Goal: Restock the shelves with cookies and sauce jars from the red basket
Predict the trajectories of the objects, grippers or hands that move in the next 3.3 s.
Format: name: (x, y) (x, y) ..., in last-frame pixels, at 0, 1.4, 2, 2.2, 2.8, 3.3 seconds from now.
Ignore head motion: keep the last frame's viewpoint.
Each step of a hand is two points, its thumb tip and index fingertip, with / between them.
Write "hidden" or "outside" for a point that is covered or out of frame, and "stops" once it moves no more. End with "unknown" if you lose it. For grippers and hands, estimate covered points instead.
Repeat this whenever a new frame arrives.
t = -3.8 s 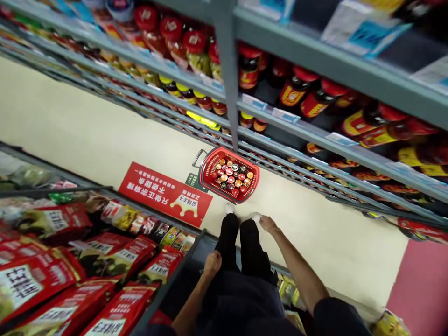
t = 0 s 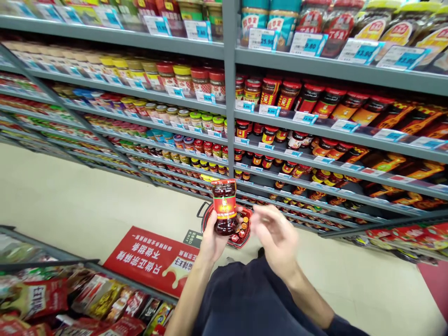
red-lidded dark sauce jar: (225, 206) (244, 204) (252, 192) (247, 188) (240, 178) (244, 165)
left hand: (218, 209)/(234, 205) (238, 209)/(238, 202) (251, 195)/(248, 190) (247, 189)/(243, 185) (238, 181)/(239, 176) (241, 167)/(243, 163)

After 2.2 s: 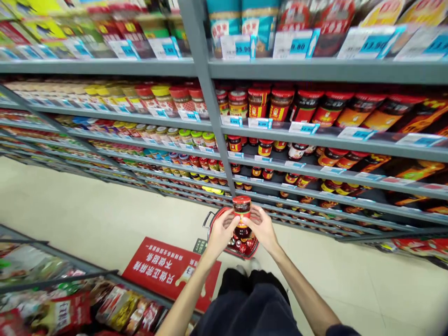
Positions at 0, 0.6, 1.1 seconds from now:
red-lidded dark sauce jar: (242, 214) (236, 197) (241, 181)
left hand: (241, 217)/(238, 209) (234, 201)/(236, 194) (238, 185)/(240, 178)
right hand: (243, 219)/(248, 206) (234, 201)/(240, 192) (237, 186)/(248, 172)

